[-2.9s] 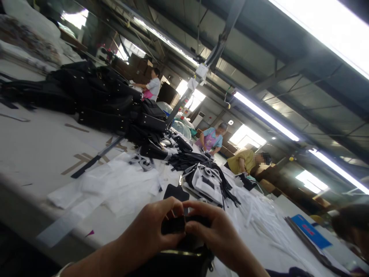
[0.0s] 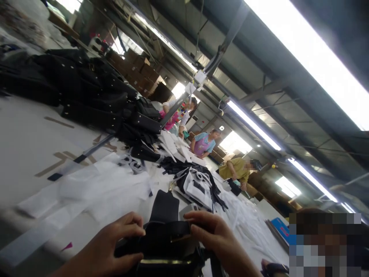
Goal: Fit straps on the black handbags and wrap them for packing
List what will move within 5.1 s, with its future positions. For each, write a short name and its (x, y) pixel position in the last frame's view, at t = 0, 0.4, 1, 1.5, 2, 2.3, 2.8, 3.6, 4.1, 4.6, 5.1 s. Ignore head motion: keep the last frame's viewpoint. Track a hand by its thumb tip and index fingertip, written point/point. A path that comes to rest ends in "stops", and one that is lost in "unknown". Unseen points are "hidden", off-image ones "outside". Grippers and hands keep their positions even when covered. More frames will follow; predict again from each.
black handbag with buckled strap: (164, 255) (171, 261) (169, 266) (158, 274) (155, 276) outside outside outside outside outside outside
left hand: (141, 256)/(144, 246) (143, 255)/(147, 248) (144, 253)/(148, 248) outside/(147, 249) outside/(146, 248) (132, 257)/(149, 239) (127, 259)/(137, 248) (127, 256)/(134, 250) (125, 263)/(133, 258) (119, 265)/(129, 261) outside/(137, 263)
right hand: (190, 226)/(185, 217) (197, 228)/(187, 223) (198, 224)/(186, 221) (194, 219)/(186, 219) (192, 222)/(186, 220) (192, 218)/(187, 217) (193, 216)/(187, 215) (140, 253)/(135, 257) (137, 266)/(135, 266) (138, 258)/(138, 249) (135, 263)/(140, 256)

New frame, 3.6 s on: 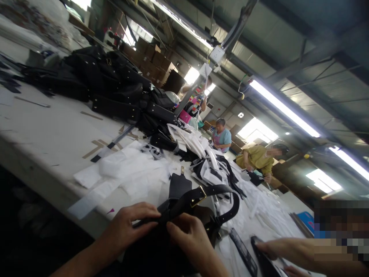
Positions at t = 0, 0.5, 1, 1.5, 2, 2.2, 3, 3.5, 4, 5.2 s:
black handbag with buckled strap: (167, 248) (168, 254) (167, 252) (168, 254) (166, 255) (165, 256) (168, 253) (171, 239) (192, 235) (209, 246)
left hand: (156, 222)/(161, 219) (155, 227)/(161, 225) (151, 228)/(158, 226) (154, 238)/(165, 228) (158, 230)/(156, 231) (159, 231)/(155, 226) (158, 234)/(154, 230) (162, 225)/(156, 225) (192, 199)/(194, 187) (198, 208)/(200, 195)
right hand: (167, 221)/(163, 224) (165, 230)/(164, 230) (165, 225)/(164, 218) (163, 228)/(166, 224) (165, 228)/(170, 218) (164, 229)/(167, 223) (158, 236)/(164, 234) (164, 223)/(170, 227) (191, 214)/(187, 202) (198, 206)/(195, 199)

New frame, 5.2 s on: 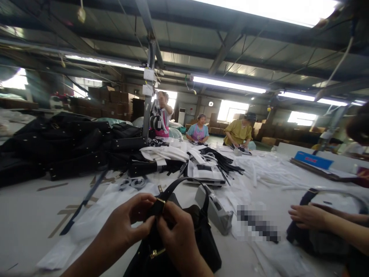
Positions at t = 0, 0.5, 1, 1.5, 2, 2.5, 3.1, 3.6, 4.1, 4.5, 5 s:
black handbag with buckled strap: (176, 246) (184, 233) (187, 236) (182, 247) (184, 247) (182, 248) (183, 246) (182, 251) (170, 246) (166, 241) (161, 240)
right hand: (159, 216)/(152, 211) (153, 215)/(151, 207) (158, 210)/(152, 208) (158, 206)/(156, 211) (158, 206)/(156, 215) (154, 208)/(153, 215) (164, 209)/(157, 200) (176, 164)/(170, 168) (189, 167)/(179, 170) (168, 204)/(167, 200) (153, 230)/(150, 219)

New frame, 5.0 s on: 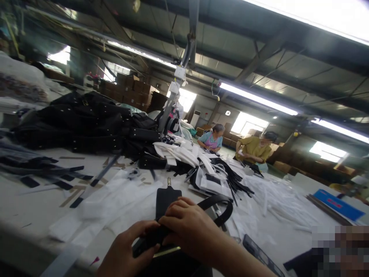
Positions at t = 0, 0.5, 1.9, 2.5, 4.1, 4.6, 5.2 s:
black handbag with buckled strap: (170, 254) (161, 250) (158, 269) (174, 255) (191, 239) (173, 239) (175, 233)
left hand: (156, 245)/(159, 230) (151, 241)/(150, 227) (148, 253)/(152, 231) (150, 245)/(152, 236) (176, 199)/(173, 193) (156, 191)/(159, 196) unknown
right hand: (165, 240)/(163, 226) (166, 220)/(162, 221) (153, 248)/(151, 238) (219, 173)/(213, 169) (199, 215)/(198, 192) (195, 258)/(191, 256) unknown

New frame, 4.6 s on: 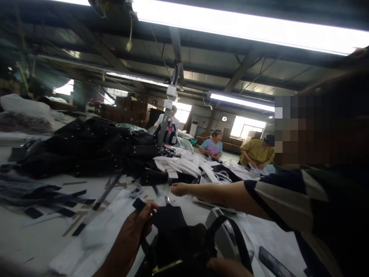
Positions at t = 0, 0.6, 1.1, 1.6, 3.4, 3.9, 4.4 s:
black handbag with buckled strap: (176, 254) (179, 248) (181, 243) (181, 250) hidden hidden (179, 256)
translucent white wrapping sheet: hidden hidden hidden hidden hidden (133, 190) (145, 198)

